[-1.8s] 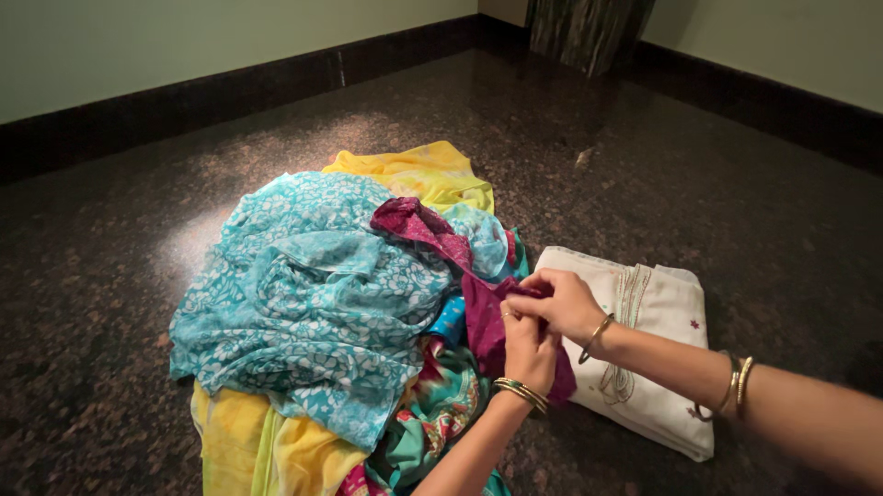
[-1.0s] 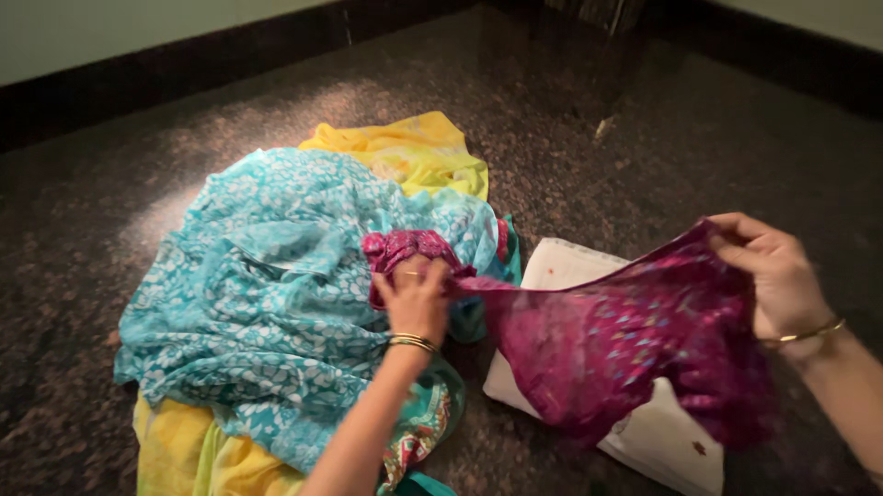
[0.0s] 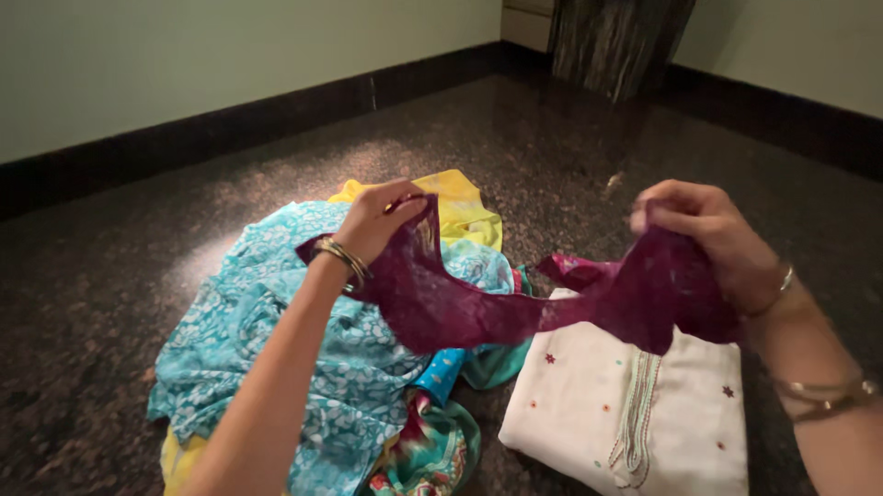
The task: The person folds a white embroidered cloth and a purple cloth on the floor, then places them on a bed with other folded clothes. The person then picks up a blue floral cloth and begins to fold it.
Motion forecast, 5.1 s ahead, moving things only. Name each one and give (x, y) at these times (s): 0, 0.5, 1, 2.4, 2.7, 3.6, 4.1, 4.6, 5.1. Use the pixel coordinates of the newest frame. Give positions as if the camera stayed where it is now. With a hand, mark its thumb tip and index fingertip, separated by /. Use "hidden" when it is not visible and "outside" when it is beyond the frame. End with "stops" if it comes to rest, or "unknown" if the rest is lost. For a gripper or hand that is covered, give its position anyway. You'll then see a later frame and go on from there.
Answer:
purple patterned cloth: (524, 314) (490, 331) (514, 334) (552, 269) (652, 267) (679, 373) (661, 357) (646, 341) (660, 399)
left hand: (421, 205)/(420, 202) (374, 210)/(374, 222) (520, 245)/(528, 234) (515, 249)/(492, 220) (602, 223)/(595, 199) (663, 432)/(690, 378) (656, 390)/(639, 390) (590, 318)/(590, 325) (557, 344)/(552, 352)
right hand: (640, 214)/(629, 206) (589, 208)/(601, 213) (537, 246)/(540, 239) (653, 237)/(640, 234) (750, 205)/(747, 194) outside/(673, 487) (716, 358)/(720, 347) (676, 356)/(674, 333) (692, 397)/(686, 397)

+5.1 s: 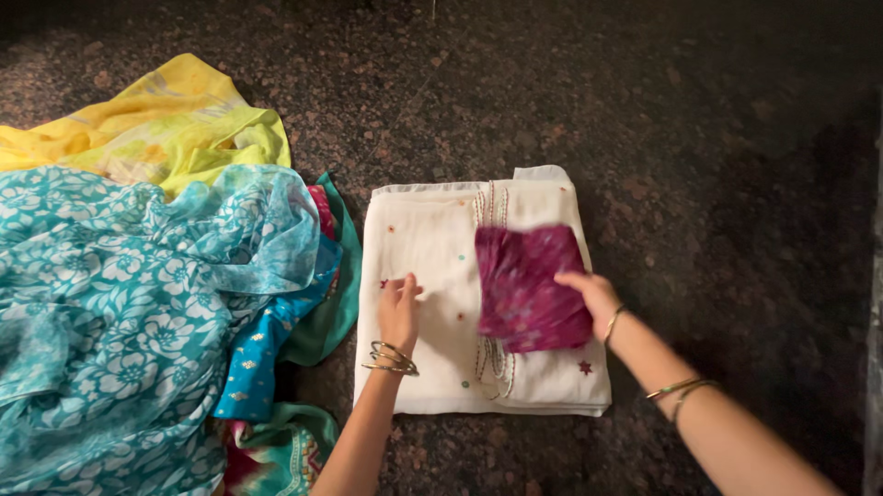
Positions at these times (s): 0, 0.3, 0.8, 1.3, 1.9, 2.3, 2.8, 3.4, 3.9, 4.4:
purple patterned cloth: (533, 288) (552, 268) (561, 279) (579, 280) (579, 280) (553, 318) (516, 326) (527, 350) (506, 271) outside
white embroidered cloth: (476, 296) (476, 296) (490, 294) (523, 297) (559, 301) (508, 285) (484, 289) (495, 300) (497, 333) outside
left hand: (411, 277)/(413, 282) (403, 318)/(370, 307) (398, 329)/(388, 300) (530, 303)/(520, 250) (616, 388)/(598, 322) (463, 361)/(481, 328) (444, 362)/(448, 351) (459, 353)/(458, 331) (408, 287)/(424, 278) outside
right hand: (560, 277)/(556, 277) (586, 250)/(577, 250) (503, 284)/(541, 267) (524, 313)/(544, 282) (623, 299)/(623, 300) (519, 333)/(513, 336) (602, 258)/(589, 253) (564, 345)/(556, 281) (592, 286)/(570, 261) unknown

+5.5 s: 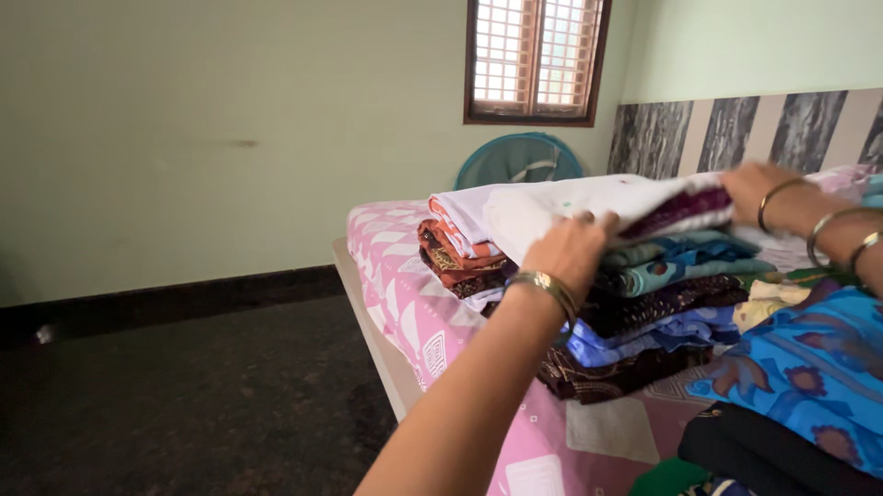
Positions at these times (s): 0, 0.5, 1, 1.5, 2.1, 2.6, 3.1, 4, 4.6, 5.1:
purple patterned cloth: (679, 211) (648, 207) stops
white embroidered cloth: (600, 209) (541, 226) (567, 212) stops
cream floral cloth with mauve piece: (780, 299) (780, 299) (780, 299) (780, 299) (780, 299) (780, 299) outside outside outside outside
left hand: (584, 245)/(607, 218) (407, 359)/(405, 289) (265, 395)/(263, 335) outside outside outside outside outside outside outside
right hand: (734, 210)/(730, 197) (553, 196)/(541, 193) (329, 232)/(323, 229) outside outside outside outside outside outside outside

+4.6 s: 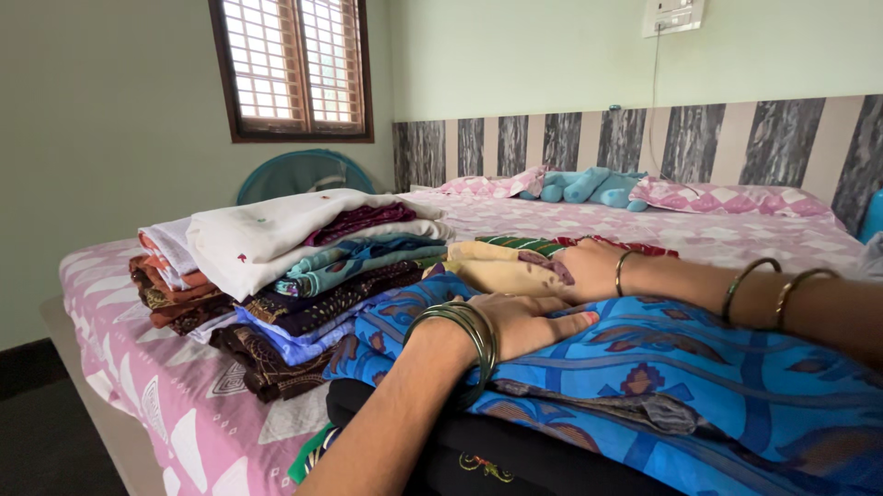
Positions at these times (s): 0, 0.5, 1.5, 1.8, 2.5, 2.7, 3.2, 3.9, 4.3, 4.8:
cream floral cloth with mauve piece: (545, 276) (563, 272) (559, 295) (585, 342) (599, 363) (638, 369) (619, 371) (619, 371) (619, 371) hidden
left hand: (586, 321)/(572, 313) (586, 323)/(571, 309) (549, 320)/(539, 282) (448, 330)/(457, 321) (542, 323)/(529, 272) (544, 331)/(528, 283) (693, 221)/(577, 250) (666, 252)/(610, 253) (323, 356)/(328, 307) unknown
right hand: (554, 293)/(563, 276) (564, 267)/(583, 251) (659, 262)/(572, 224) (748, 441)/(620, 315) (555, 358)/(545, 283) (603, 173)/(598, 227) (626, 257)/(637, 233) (609, 220)/(634, 231) (316, 195)/(381, 176) unknown

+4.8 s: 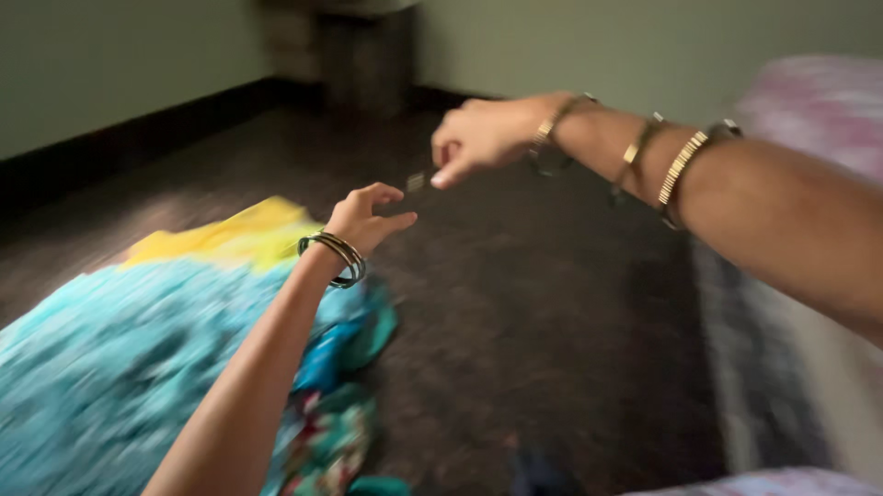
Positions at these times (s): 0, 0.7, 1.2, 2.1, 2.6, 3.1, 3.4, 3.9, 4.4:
turquoise and white floral cloth: (152, 372) (152, 372) (95, 388) (119, 292) (10, 292) outside (67, 250) (121, 328) (136, 229)
left hand: (413, 219)/(398, 195) (220, 410)/(179, 372) (174, 467)/(161, 458) outside unknown
right hand: (440, 187)/(449, 170) (332, 321)/(331, 315) (289, 259)/(285, 249) (177, 156)/(142, 159) (206, 79)/(199, 77) outside (255, 3)/outside outside outside

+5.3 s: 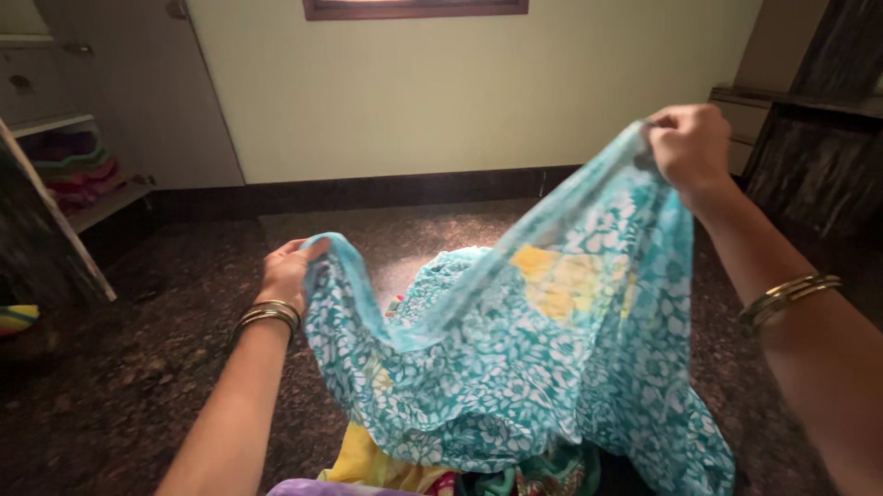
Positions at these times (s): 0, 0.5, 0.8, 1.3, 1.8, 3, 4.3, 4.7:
turquoise and white floral cloth: (531, 351) (550, 381) (556, 382) (539, 374) (539, 379) (516, 359) (512, 346) (520, 350)
left hand: (324, 243)/(321, 240) (421, 228)/(433, 223) (405, 240)/(421, 219) (415, 227)/(417, 233) (397, 217)/(402, 220) (493, 206)/(494, 210) (513, 199)/(503, 188) (513, 181)/(513, 200)
right hand: (650, 129)/(641, 129) (640, 172)/(635, 176) (628, 174)/(625, 180) (581, 191)/(585, 197) (588, 191)/(584, 183) (486, 195)/(490, 200) (503, 150)/(508, 154) (534, 171)/(532, 185)

